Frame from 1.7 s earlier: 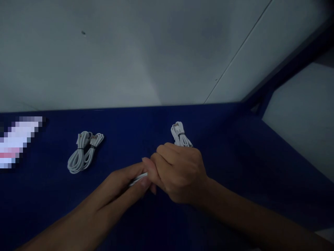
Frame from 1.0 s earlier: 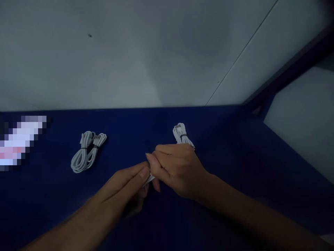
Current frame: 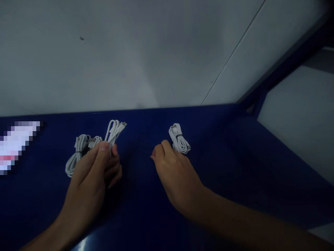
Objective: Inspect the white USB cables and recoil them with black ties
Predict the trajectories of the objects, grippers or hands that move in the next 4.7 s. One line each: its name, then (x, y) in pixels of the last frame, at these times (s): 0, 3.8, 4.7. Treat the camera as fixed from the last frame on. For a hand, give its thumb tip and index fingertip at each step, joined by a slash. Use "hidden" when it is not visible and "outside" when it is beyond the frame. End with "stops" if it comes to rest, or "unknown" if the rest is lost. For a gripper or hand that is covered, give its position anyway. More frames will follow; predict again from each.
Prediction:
coiled white USB cable: (111, 139) (134, 155) (134, 159)
left hand: (115, 141)/(118, 157) (129, 158)/(124, 184) (137, 165)/(135, 134)
right hand: (157, 157)/(154, 164) (125, 169)/(131, 174) (133, 160)/(141, 178)

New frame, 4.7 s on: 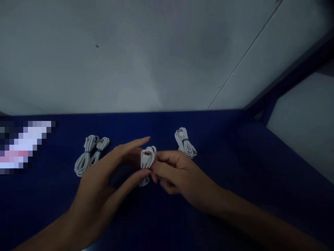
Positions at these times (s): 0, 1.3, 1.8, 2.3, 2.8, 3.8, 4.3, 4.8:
coiled white USB cable: (147, 163) (138, 179) (145, 172) (151, 165) (145, 171) (146, 166) (144, 168) (145, 172)
black twist tie: hidden (141, 170) (143, 169) (151, 155) (146, 162) (147, 157) (146, 163) (148, 157)
left hand: (149, 169)/(147, 139) (145, 160)/(152, 155) (146, 157)/(148, 146) (143, 168)/(151, 155) (148, 161)/(144, 140) (137, 166)/(152, 159) (145, 158)/(147, 141) (143, 169)/(150, 162)
right hand: (145, 164)/(153, 182) (145, 171)/(154, 192) (145, 162)/(156, 184) (149, 154)/(157, 174) (146, 159)/(156, 180) (146, 157)/(150, 174) (151, 163)/(153, 179) (150, 157)/(153, 175)

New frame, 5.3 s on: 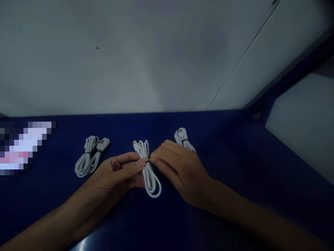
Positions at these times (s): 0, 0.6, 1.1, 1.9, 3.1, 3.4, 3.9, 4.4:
coiled white USB cable: (148, 168) (151, 168) (148, 164) (144, 166) (144, 158) stops
left hand: (148, 166)/(149, 166) (150, 158)/(160, 161) (145, 156)/(156, 158) (148, 166)/(151, 165) (147, 165)/(149, 159) (147, 164)/(148, 160) (148, 164)/(147, 159) (146, 158)/(153, 155)
right hand: (152, 158)/(153, 174) (157, 152)/(161, 173) (153, 152)/(165, 173) (148, 166)/(156, 183) (150, 164)/(155, 180) (148, 169)/(154, 186) (150, 169)/(157, 188) (152, 163)/(156, 179)

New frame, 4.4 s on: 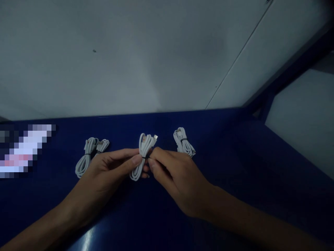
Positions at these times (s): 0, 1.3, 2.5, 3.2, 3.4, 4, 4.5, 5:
coiled white USB cable: (143, 157) (144, 160) (144, 159) (148, 152) (147, 150) (147, 159) (149, 157) (149, 161)
black twist tie: (144, 158) (144, 161) (141, 162) (147, 153) (146, 150) (146, 158) (147, 159) (148, 161)
left hand: (144, 157)/(151, 154) (143, 163)/(153, 159) (142, 164)/(143, 161) (148, 162)/(148, 149) (144, 159)/(147, 150) (144, 166)/(144, 178) (147, 169)/(147, 148) (155, 179)/(147, 155)
right hand: (149, 162)/(153, 177) (147, 159)/(153, 180) (140, 167)/(144, 185) (148, 159)/(147, 173) (148, 160)/(146, 173) (144, 163)/(132, 161) (143, 165)/(142, 165) (148, 162)/(147, 178)

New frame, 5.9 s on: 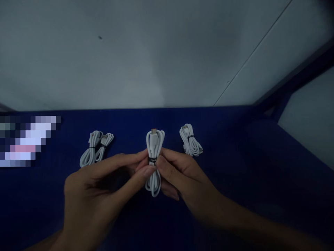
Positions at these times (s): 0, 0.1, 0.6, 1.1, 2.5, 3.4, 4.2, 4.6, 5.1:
coiled white USB cable: (153, 162) (153, 162) (151, 162) (147, 158) (151, 170) (153, 167) (154, 166) (152, 169) (152, 169)
black twist tie: (152, 160) (152, 160) (150, 159) (149, 158) (154, 170) (156, 166) (156, 165) (155, 168) (155, 168)
left hand: (157, 166)/(149, 153) (160, 161)/(156, 148) (149, 158)/(146, 177) (151, 157)/(157, 158) (158, 177)/(159, 166) (159, 166)/(164, 157) (159, 169)/(163, 163) (156, 174)/(165, 165) (157, 175)/(164, 163)
right hand: (151, 157)/(137, 172) (151, 156)/(137, 172) (150, 154)/(139, 184) (150, 156)/(152, 189) (160, 154)/(177, 181) (162, 153)/(174, 182) (162, 155)/(173, 183) (160, 154)/(170, 185) (158, 151)/(168, 182)

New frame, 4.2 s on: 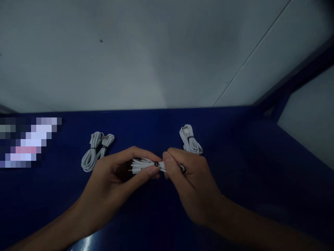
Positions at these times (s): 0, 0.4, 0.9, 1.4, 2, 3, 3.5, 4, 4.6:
left hand: (159, 169)/(163, 163) (157, 174)/(165, 164) (157, 175)/(164, 163) (153, 174)/(166, 168) (158, 174)/(164, 164) (162, 176)/(164, 164) (159, 175)/(166, 164) (156, 174)/(164, 166) (159, 177)/(163, 164)
right hand: (162, 156)/(173, 182) (161, 154)/(170, 185) (158, 151)/(168, 181) (157, 153)/(168, 185) (156, 155)/(169, 182) (158, 151)/(165, 182) (160, 151)/(168, 182) (158, 153)/(167, 181) (158, 153)/(166, 179)

